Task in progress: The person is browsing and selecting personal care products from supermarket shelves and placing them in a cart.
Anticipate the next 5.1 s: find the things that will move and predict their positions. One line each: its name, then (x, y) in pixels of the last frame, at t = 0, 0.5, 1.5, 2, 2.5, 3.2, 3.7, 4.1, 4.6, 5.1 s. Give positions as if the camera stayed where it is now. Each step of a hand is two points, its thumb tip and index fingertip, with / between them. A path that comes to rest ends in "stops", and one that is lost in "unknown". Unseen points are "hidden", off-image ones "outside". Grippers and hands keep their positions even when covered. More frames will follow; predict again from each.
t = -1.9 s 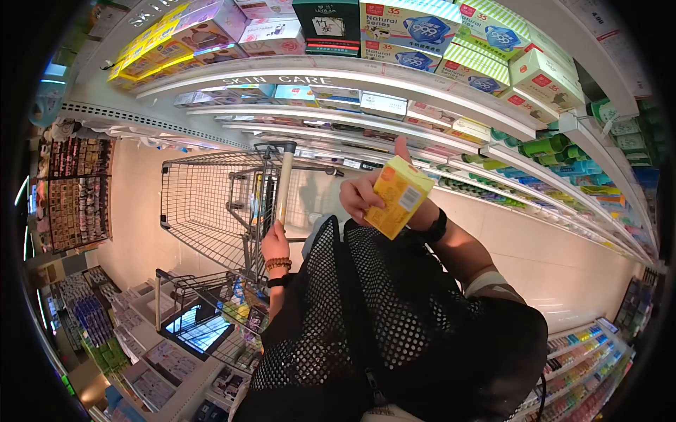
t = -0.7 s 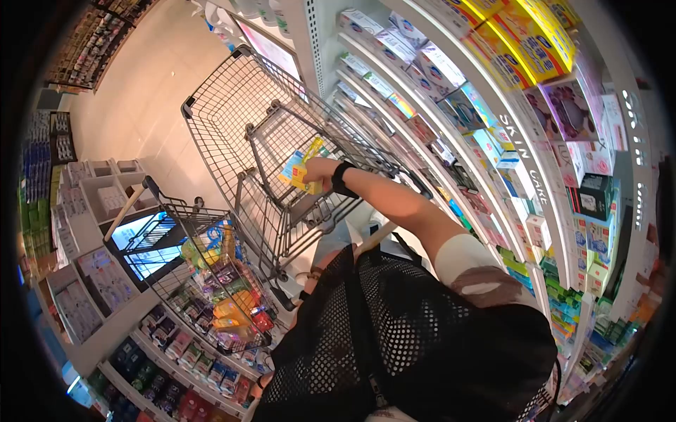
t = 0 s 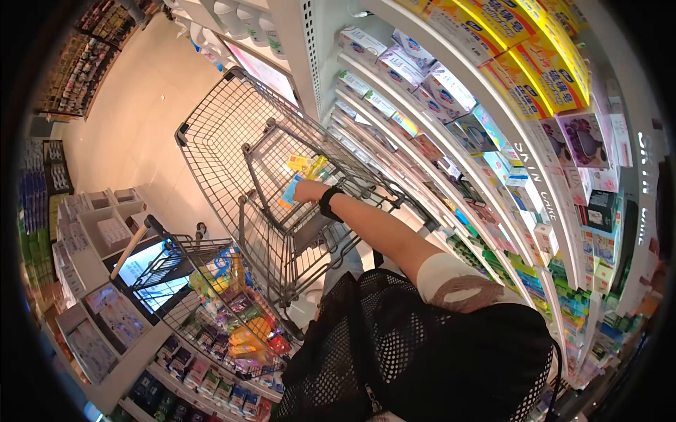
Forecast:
wire shopping cart: (272, 179) (306, 168) (377, 267) (377, 267) (321, 207) (289, 162) (330, 168) (327, 179) (321, 182) (314, 195)
light blue Natural Series soap box: (610, 231) (610, 231) (526, 281) (494, 268) (278, 171) (287, 179) stops
white and blue soap box: (528, 206) (528, 206) (528, 206) (528, 206) (528, 206) (528, 206) (528, 206) (528, 206) (529, 198) (513, 217)
left hand: (339, 263)/(334, 259) (391, 255)/(385, 240) (507, 307)/(536, 242) (493, 291)/(527, 269) (255, 169)/(281, 178) (282, 184)/(287, 191) (312, 211)/(308, 219) (367, 210)/(352, 210) (361, 215)/(349, 212) (486, 257)/(510, 211)
right hand: (294, 198)/(305, 199) (546, 206)/(548, 201) (548, 282)/(550, 267) (504, 257)/(514, 226) (389, 255)/(392, 243) (374, 257)/(378, 248) (426, 241)/(423, 229) (551, 248)/(561, 242) (531, 200)/(549, 195) (533, 246)/(542, 238)

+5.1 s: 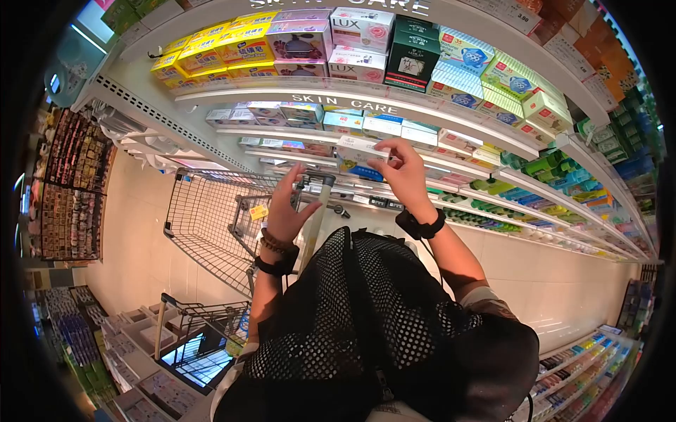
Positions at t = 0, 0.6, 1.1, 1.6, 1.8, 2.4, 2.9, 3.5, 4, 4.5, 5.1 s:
wire shopping cart: (224, 222) (224, 222) (224, 222) (216, 218) (211, 209) (215, 205) (232, 190) (240, 216) (244, 226) (238, 230) (238, 230)
white and blue soap box: (362, 154) (344, 190) (333, 193) (257, 250) (266, 251) (242, 228) stops
cream soap box: (547, 113) (547, 113) (547, 113) (547, 113) (547, 113) (547, 113) (547, 113) (547, 113) (556, 113) (465, 214) (470, 220)
left hand: (331, 200)/(309, 153) (348, 203)/(335, 145) (316, 215)/(304, 182) (246, 242)/(249, 251) (249, 242)/(254, 246) (259, 224)/(249, 237) (263, 242)/(261, 240) (335, 222)/(319, 200) (342, 226)/(315, 204) (462, 242)/(471, 171) (471, 240)/(481, 188)
right hand: (372, 161)/(378, 147) (355, 181)/(343, 161) (339, 175)/(325, 174) (293, 239)/(296, 234) (289, 233)/(292, 231) (291, 230)/(289, 228) (292, 229)/(289, 225) (520, 135)/(527, 118) (554, 122)/(569, 105) (477, 197)/(467, 182) (496, 197)/(487, 186)

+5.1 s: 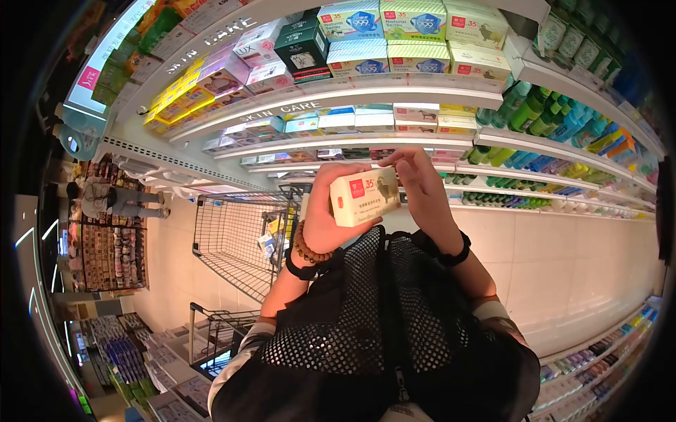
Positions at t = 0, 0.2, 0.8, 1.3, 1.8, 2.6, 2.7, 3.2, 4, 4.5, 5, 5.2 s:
wire shopping cart: (243, 241) (243, 241) (243, 241) (243, 241) (219, 226) (208, 232) (200, 232) (192, 245) (188, 251) (188, 251) (188, 251) (194, 252)
cream soap box: (365, 196) (370, 186) (341, 198) (245, 237) (259, 237) (212, 233) stops
shiny teal soap box: hidden hidden hidden hidden hidden (261, 133) (261, 133) (261, 133) (219, 226) (221, 236) (206, 241) (205, 261)
left hand: (378, 219)/(355, 160) (368, 203)/(350, 141) (351, 213)/(323, 193) (234, 242)/(223, 246) (254, 230)/(263, 236) (235, 241)/(238, 245) (231, 239)/(233, 243) (239, 245)/(234, 236) (211, 248)/(193, 217) (213, 251)/(171, 226) (194, 251)/(182, 245) (189, 266)/(202, 267)
right hand: (399, 165)/(395, 157) (374, 194)/(373, 149) (360, 181)/(344, 165) (265, 229)/(263, 220) (279, 249)/(287, 248) (252, 244)/(257, 244) (234, 235)/(237, 233) (252, 146)/(240, 132) (202, 216)/(203, 210) (205, 228)/(209, 225) (216, 242)/(221, 233) (234, 261)/(239, 252)

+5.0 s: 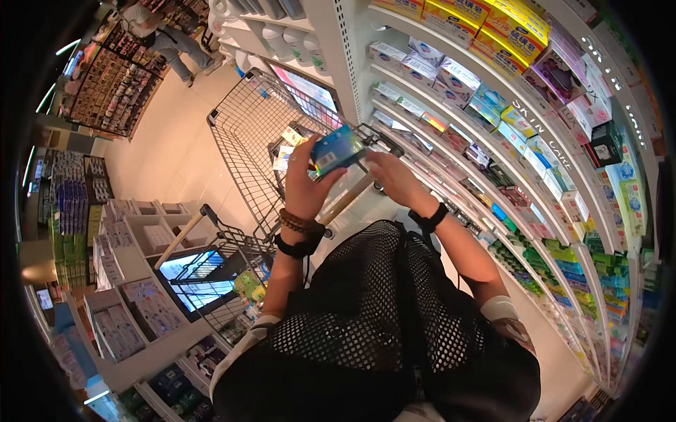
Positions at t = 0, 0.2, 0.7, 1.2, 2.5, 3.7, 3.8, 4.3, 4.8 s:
wire shopping cart: (275, 142) (281, 146) (297, 139) (307, 142) (304, 154) (313, 155) (310, 154) (303, 153) (303, 151)
shiny teal soap box: (337, 151) (271, 159) hidden hidden hidden hidden hidden hidden hidden
white and blue soap box: hidden hidden hidden hidden (537, 160) (434, 208) (466, 178) (534, 160) (534, 163)
left hand: (327, 158)/(304, 136) (251, 156)/(264, 165) (295, 181)/(287, 193) (300, 203)/(294, 211) (350, 190)/(346, 164) (392, 215)/(393, 182) (380, 214)/(380, 185) (376, 219)/(370, 208) (374, 216)/(369, 208)
right hand: (366, 167)/(365, 154) (353, 197)/(363, 189) (379, 221)/(384, 209) (382, 221)/(387, 211) (532, 167)/(540, 156) (440, 195)/(439, 178) (480, 180)/(488, 166) (540, 172)/(547, 161) (545, 173)/(549, 159)

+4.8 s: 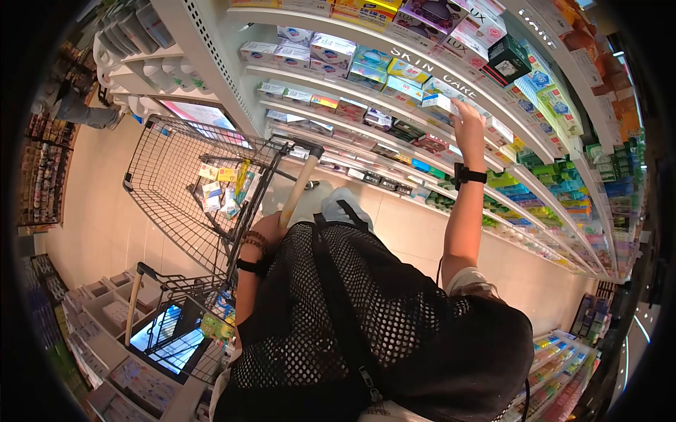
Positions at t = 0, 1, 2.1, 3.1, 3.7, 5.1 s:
wire shopping cart: (201, 185) (190, 199) (194, 197) (194, 197) (194, 197) (179, 168)
yellow wrapped soap bar: (404, 90) (406, 97) (299, 217) (304, 204) (280, 196) (216, 213)
left hand: (291, 222)/(285, 216) (295, 235)/(283, 226) (317, 237)/(298, 177) (311, 218)/(286, 177) (297, 210)/(265, 181) (234, 214)/(224, 213)
right hand: (454, 114)/(454, 98) (413, 109)/(417, 92) (312, 203)/(302, 183) (321, 184)/(310, 167) (301, 177)/(291, 161) (275, 200)/(281, 200)

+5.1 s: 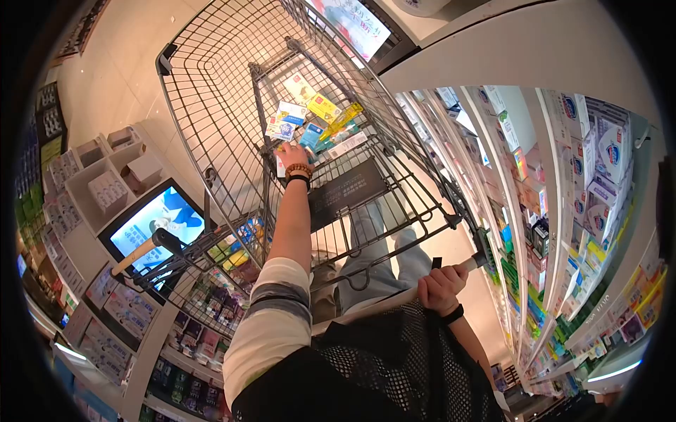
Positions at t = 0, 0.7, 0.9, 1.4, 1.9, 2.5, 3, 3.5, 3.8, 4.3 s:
wire shopping cart: (290, 132) (313, 146) (320, 135) (347, 156) (313, 154) (234, 106) hidden hidden hidden hidden
yellow wrapped soap bar: (289, 161) (292, 163) (292, 166) (233, 91) stops
white and purple Safeguard soap box: (602, 217) (602, 217) (602, 217) (602, 217) (602, 217) (605, 209) (599, 266) (586, 332) (609, 325) (603, 307)
left hand: (309, 163)/(295, 152) (303, 169)/(280, 157) (302, 164)/(284, 157) (288, 168)/(282, 170) (388, 254)/(361, 222) (405, 206)/(390, 183) (557, 305)/(649, 231) unknown
right hand: (421, 275)/(428, 283) (434, 278)/(441, 287) (436, 275)/(442, 281) (440, 274)/(445, 277) (498, 297)/(513, 287) (601, 237)/(620, 244) (604, 309)/(629, 282) (599, 363)/(626, 316) (610, 366)/(632, 324) (601, 385)/(634, 331)

